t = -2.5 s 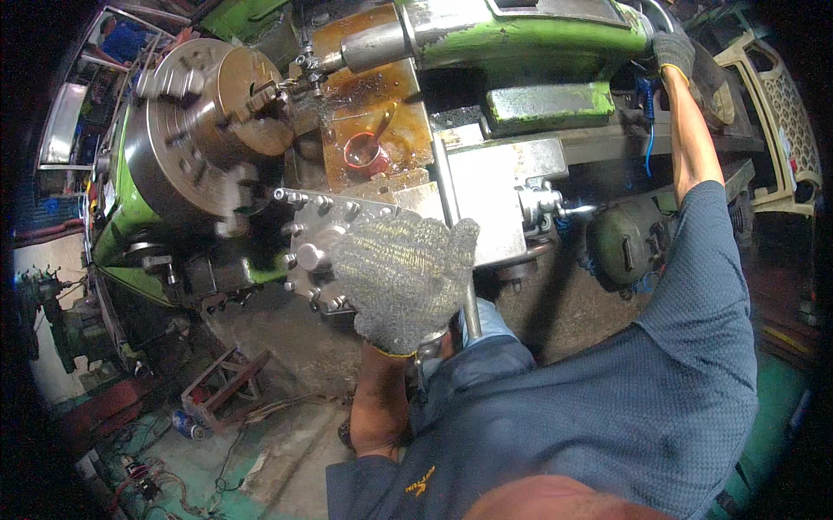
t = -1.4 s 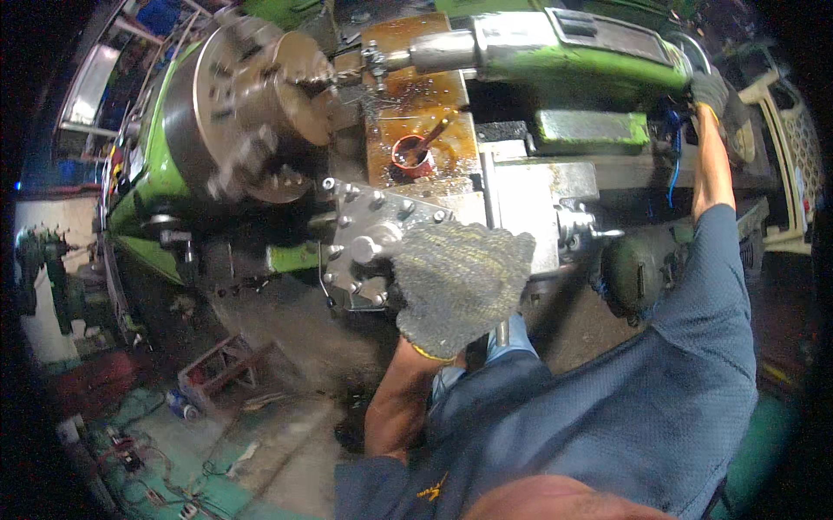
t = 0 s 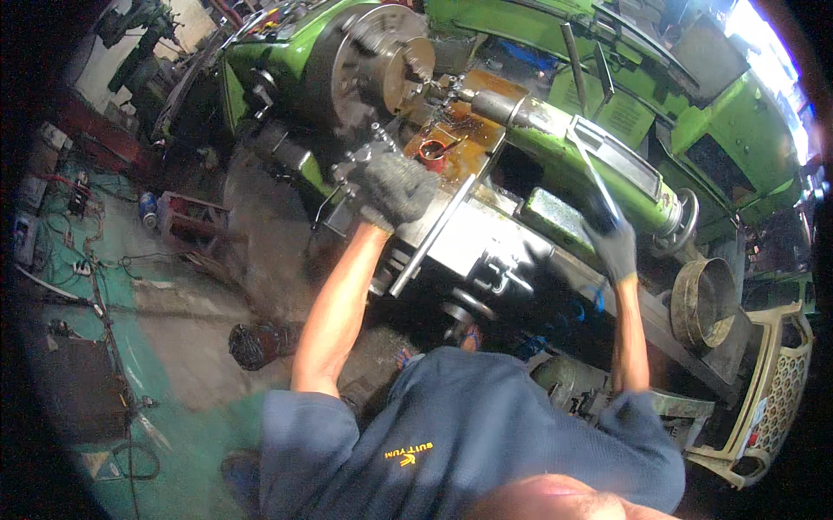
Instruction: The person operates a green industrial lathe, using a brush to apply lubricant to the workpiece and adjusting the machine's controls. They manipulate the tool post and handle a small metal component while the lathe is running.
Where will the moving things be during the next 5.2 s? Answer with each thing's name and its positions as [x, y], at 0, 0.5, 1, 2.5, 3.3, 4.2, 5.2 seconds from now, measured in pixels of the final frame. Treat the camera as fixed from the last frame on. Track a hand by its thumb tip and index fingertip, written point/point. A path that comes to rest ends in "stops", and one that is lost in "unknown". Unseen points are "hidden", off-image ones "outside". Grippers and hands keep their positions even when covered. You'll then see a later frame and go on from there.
blue air blow gun: [601, 208] [476, 101] [472, 92] [473, 89] [490, 107] [662, 308] [652, 274]
left hand: [437, 181]/[415, 192] [441, 175]/[427, 178] [452, 174]/[432, 177] [446, 177]/[430, 182] [444, 178]/[423, 183] [415, 172]/[406, 171] [440, 187]/[426, 186]
right hand: [587, 221]/[598, 197] [476, 119]/[478, 100] [480, 112]/[490, 107] [472, 119]/[475, 110] [487, 130]/[503, 121] [643, 307]/[644, 315] [521, 197]/[535, 186]

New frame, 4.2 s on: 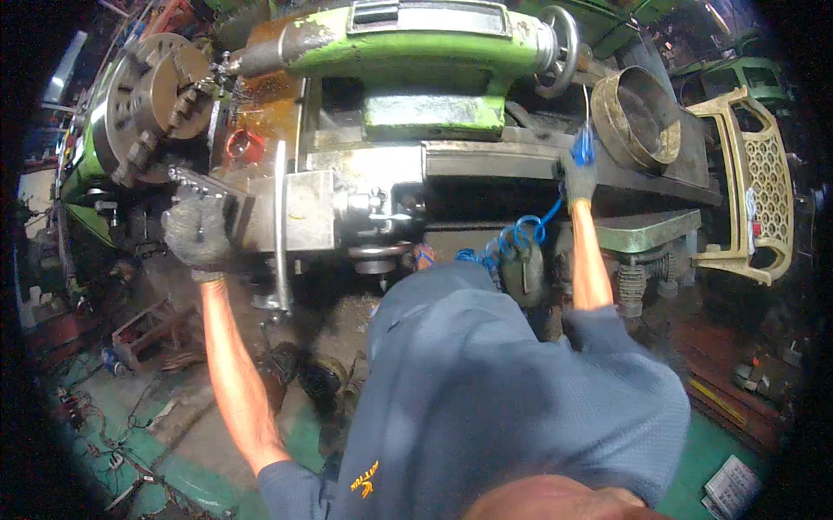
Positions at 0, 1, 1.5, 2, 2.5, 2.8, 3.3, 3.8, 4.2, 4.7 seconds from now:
blue air blow gun: [583, 146] [554, 116] stops
small oil brush: [237, 140] [237, 140] [234, 133] [222, 145] [215, 73] [222, 67] [211, 116] [244, 138] stops
green lathe tailstock with handwheel: [423, 49] [423, 49] [423, 49] [423, 49] [423, 49] [423, 49] [423, 49] [423, 49] [423, 49] [498, 57]
bent metal control lever with knob: [214, 245] [214, 245] [214, 245] [214, 245] [214, 245] [214, 245] [214, 245] [232, 246] [210, 233] [207, 237]
left hand: [212, 201]/[207, 206] [241, 195]/[233, 201] [256, 206]/[247, 207] [256, 208]/[248, 214] [253, 213]/[248, 216] [264, 213]/[255, 215] [199, 262]/[192, 247] [246, 262]/[239, 267] [217, 242]/[217, 240] [184, 255]/[179, 252]
right hand: [562, 152]/[568, 158] [335, 132]/[347, 108] [243, 119]/[249, 110] [234, 126]/[243, 119] [229, 55]/[241, 51] [234, 51]/[245, 46] [232, 94]/[238, 88] [263, 124]/[275, 103] [401, 137]/[416, 131] [586, 134]/[586, 131]

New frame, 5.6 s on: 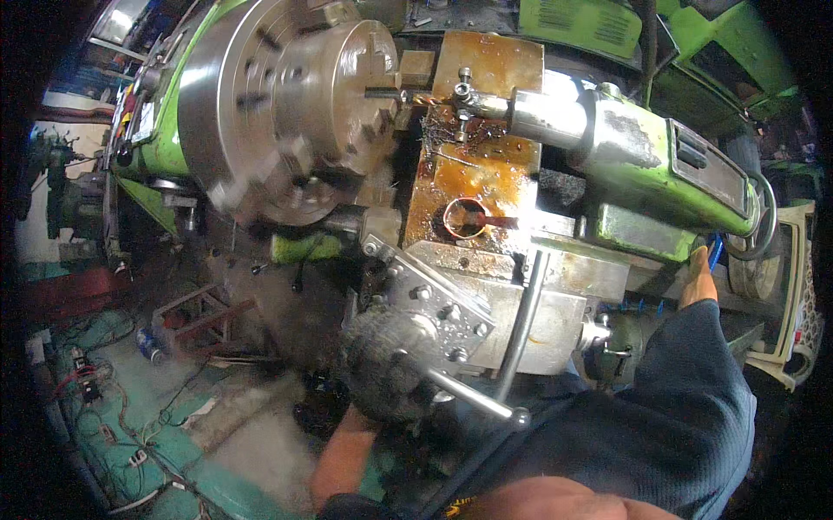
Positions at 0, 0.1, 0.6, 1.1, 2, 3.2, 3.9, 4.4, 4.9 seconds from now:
green lathe tailstock with handwheel: [660, 172] [666, 169] [661, 166] [661, 165] [659, 160] [692, 211] stops
right hand: [703, 248]/[697, 251] [705, 251]/[699, 254] [703, 259]/[695, 263] [703, 255]/[694, 260] [702, 229]/[689, 237] [587, 384]/[589, 379] [583, 403]/[584, 401] stops

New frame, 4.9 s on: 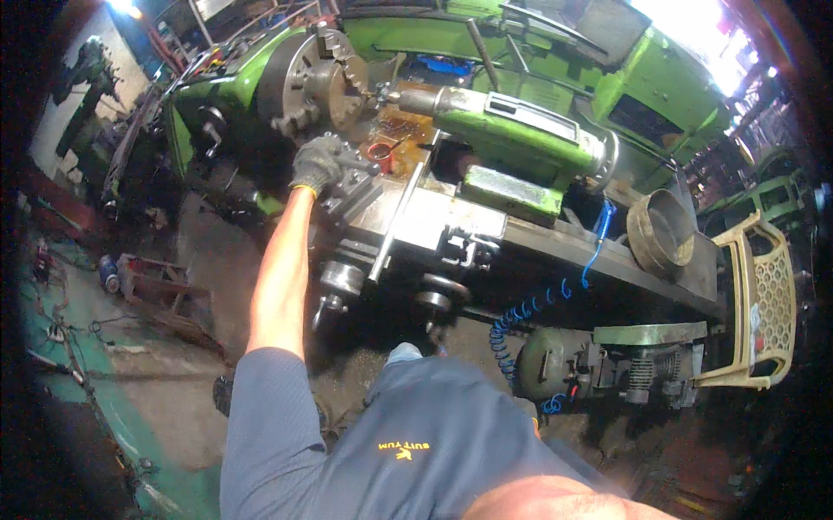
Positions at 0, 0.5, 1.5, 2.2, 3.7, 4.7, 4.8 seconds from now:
left hand: [342, 158]/[337, 154] [359, 153]/[345, 153] [362, 152]/[350, 152] [367, 145]/[356, 147] [364, 150]/[353, 149] [379, 157]/[378, 154] [382, 158]/[379, 156]
right hand: [509, 403]/[512, 405] [506, 408]/[508, 406] [508, 405]/[511, 404] [509, 404]/[512, 402] [521, 396]/[524, 394] [448, 199]/[455, 191] [448, 202]/[452, 193]

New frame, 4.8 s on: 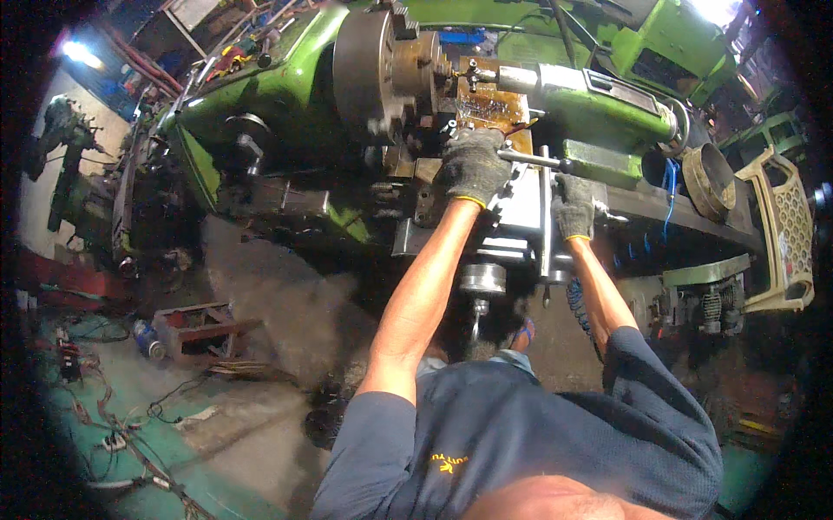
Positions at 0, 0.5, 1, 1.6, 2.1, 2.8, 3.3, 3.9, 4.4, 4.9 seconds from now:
left hand: [502, 154]/[497, 152] [506, 163]/[503, 151] [404, 226]/[397, 208] [345, 365]/[341, 363] [340, 228]/[345, 234] stops
right hand: [557, 187]/[559, 178] [562, 191]/[561, 182] [558, 191]/[557, 181] [559, 195]/[562, 184] [562, 200]/[562, 188] stops

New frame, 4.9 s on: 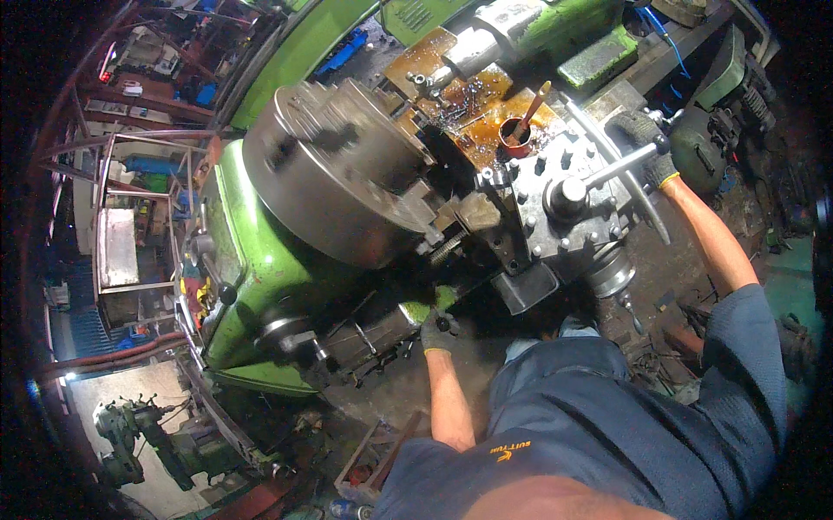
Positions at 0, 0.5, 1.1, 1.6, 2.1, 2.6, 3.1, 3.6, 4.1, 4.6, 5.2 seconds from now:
bent metal control lever with knob: [437, 309] [436, 309] [435, 307] [434, 305] [433, 307] [435, 305] [454, 308] [452, 312] hidden hidden hidden
left hand: [430, 307]/[438, 312] [431, 309]/[437, 313] [433, 308]/[438, 313] [437, 307]/[440, 312] [439, 308]/[442, 314] [447, 313]/[448, 317] [480, 328]/[473, 323] [475, 329]/[467, 328] [474, 280]/[472, 275] [587, 162]/[573, 163] [586, 166]/[564, 171]
right hand: [621, 141]/[615, 126] [621, 140]/[614, 126] [623, 142]/[615, 123] [621, 139]/[615, 125] [621, 140]/[615, 127] [622, 140]/[615, 127] [626, 145]/[619, 127] [623, 143]/[614, 127] [617, 141]/[607, 128] [609, 137]/[604, 132] [605, 134]/[601, 131]

